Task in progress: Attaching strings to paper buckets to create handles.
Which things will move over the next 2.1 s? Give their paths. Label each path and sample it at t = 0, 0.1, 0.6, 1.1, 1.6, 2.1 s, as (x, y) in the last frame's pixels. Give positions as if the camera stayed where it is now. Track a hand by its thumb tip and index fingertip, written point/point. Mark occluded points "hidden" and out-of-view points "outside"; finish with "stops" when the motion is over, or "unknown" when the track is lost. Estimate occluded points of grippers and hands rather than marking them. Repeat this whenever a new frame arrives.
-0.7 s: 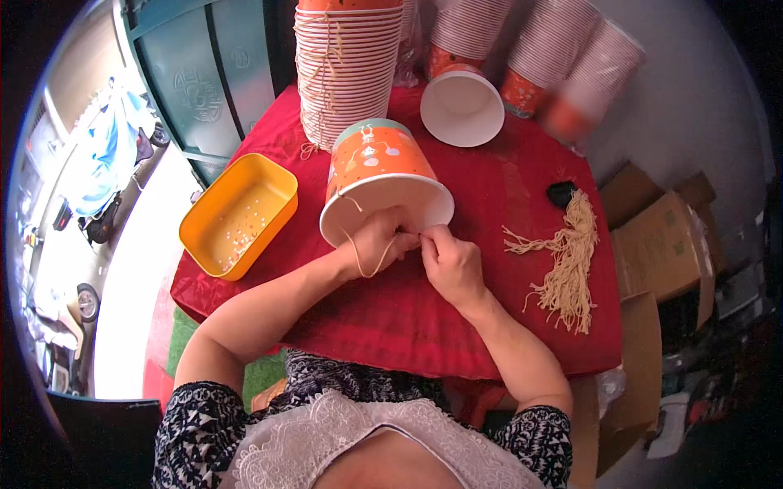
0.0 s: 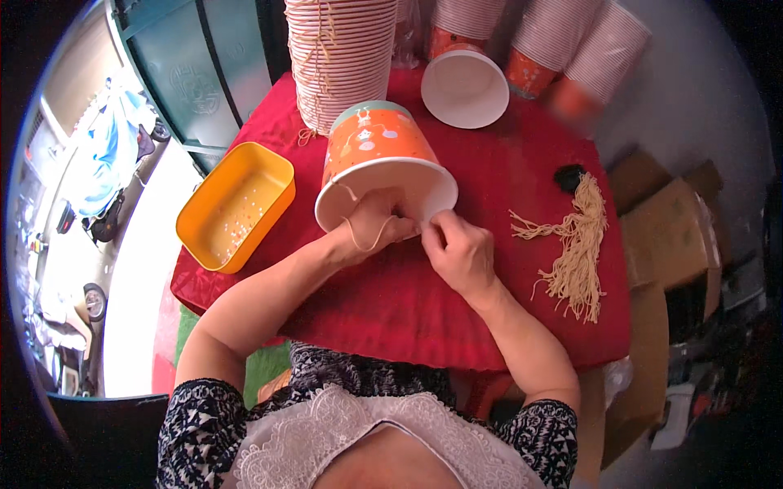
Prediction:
left hand: (417, 228)/(412, 225) (419, 225)/(407, 225) (419, 222)/(426, 211) (411, 222)/(410, 209) (412, 218)/(413, 209) (406, 210)/(400, 208)
right hand: (429, 225)/(436, 226) (435, 220)/(439, 218) (436, 219)/(434, 205) (438, 217)/(432, 200) (434, 223)/(432, 214) (430, 237)/(430, 229)

